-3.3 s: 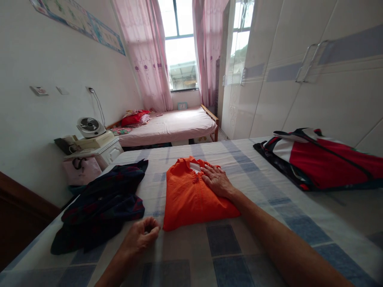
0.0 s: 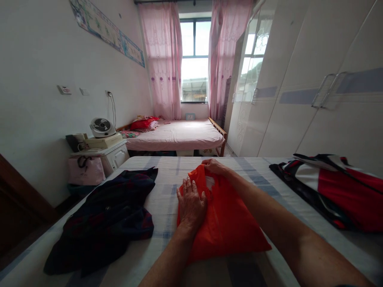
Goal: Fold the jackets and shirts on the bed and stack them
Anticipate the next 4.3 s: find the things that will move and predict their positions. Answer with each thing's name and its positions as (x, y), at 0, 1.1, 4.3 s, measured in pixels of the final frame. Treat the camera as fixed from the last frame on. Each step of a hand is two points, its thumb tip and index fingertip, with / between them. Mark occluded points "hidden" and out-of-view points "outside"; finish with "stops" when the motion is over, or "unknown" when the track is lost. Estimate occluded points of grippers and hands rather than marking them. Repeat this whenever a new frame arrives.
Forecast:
orange shirt: (218, 215) (217, 218) (308, 168)
left hand: (201, 192)/(193, 181) (203, 193)/(198, 185) (224, 237)/(221, 232)
right hand: (204, 168)/(201, 170) (211, 172)/(209, 164) outside

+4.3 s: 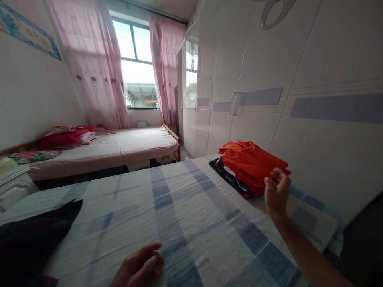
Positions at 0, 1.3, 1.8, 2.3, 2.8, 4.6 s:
dark navy, red and green patterned jacket: (30, 243) outside outside outside outside (160, 213)
left hand: (160, 254)/(163, 248) outside outside outside outside unknown
right hand: (265, 177)/(272, 169) (185, 211)/(183, 208) (185, 211)/(182, 209) (184, 211)/(181, 211) (174, 230)/(171, 224) (193, 176)/(194, 169)

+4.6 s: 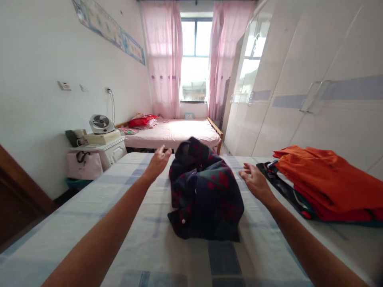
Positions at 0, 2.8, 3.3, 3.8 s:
dark navy, red and green patterned jacket: (205, 191) (188, 232) (182, 229) (191, 199)
right hand: (241, 170)/(243, 165) (299, 216)/(294, 212) (219, 187)/(216, 183) (243, 148)/(242, 143)

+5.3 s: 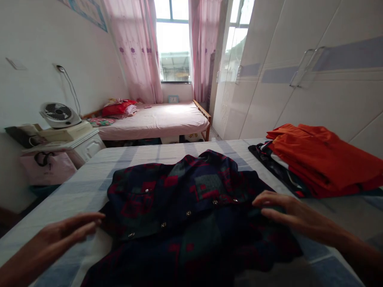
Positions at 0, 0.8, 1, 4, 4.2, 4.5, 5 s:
dark navy, red and green patterned jacket: (189, 215) (192, 209) (191, 207) (177, 130) (181, 172) (181, 185) (188, 213)
left hand: (94, 218)/(99, 215) (145, 193)/(146, 191) (137, 184)/(140, 184) (49, 102)/(50, 94) (75, 179)/(78, 170) (93, 209)/(92, 193) (58, 251)/(72, 219)
right hand: (262, 201)/(254, 197) (238, 166)/(236, 168) (237, 165)/(235, 168) (274, 99)/(269, 101) (270, 166)/(267, 167) (251, 184)/(250, 187) (323, 212)/(324, 217)

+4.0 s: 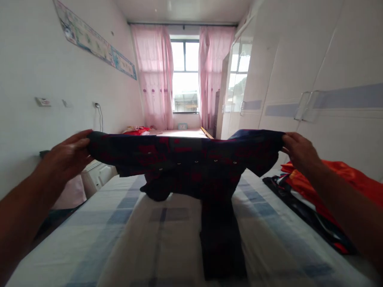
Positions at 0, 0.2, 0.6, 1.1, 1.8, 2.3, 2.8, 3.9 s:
dark navy, red and green patterned jacket: (191, 163) (194, 207) (193, 223) (203, 263) (200, 277) (199, 258) (187, 230) (186, 247)
left hand: (93, 140)/(94, 133) (94, 211)/(97, 201) (102, 248)/(102, 227) outside/(81, 261) (92, 267)/(98, 246) (161, 211)/(161, 202) (139, 176)/(137, 169) outside/(102, 277)
right hand: (283, 138)/(278, 138) (293, 206)/(289, 206) (274, 228)/(273, 231) (381, 283)/outside (305, 245)/(300, 235) (234, 193)/(234, 182) (233, 169)/(231, 161) (293, 242)/(288, 239)

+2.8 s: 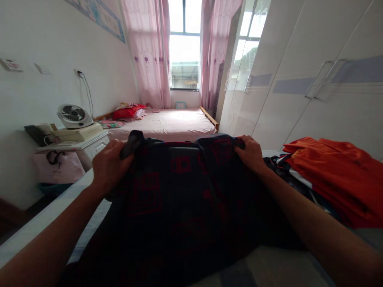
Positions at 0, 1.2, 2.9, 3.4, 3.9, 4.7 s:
dark navy, red and green patterned jacket: (186, 203) (184, 218) (179, 211) (179, 226) (180, 224) (172, 209)
left hand: (133, 151)/(131, 144) (97, 254)/(104, 241) outside/(123, 266) outside outside (91, 261)/(99, 250)
right hand: (236, 146)/(234, 139) (287, 215)/(281, 211) (265, 217)/(265, 214) (295, 231)/(285, 218) (270, 226)/(264, 215) (252, 164)/(246, 166)

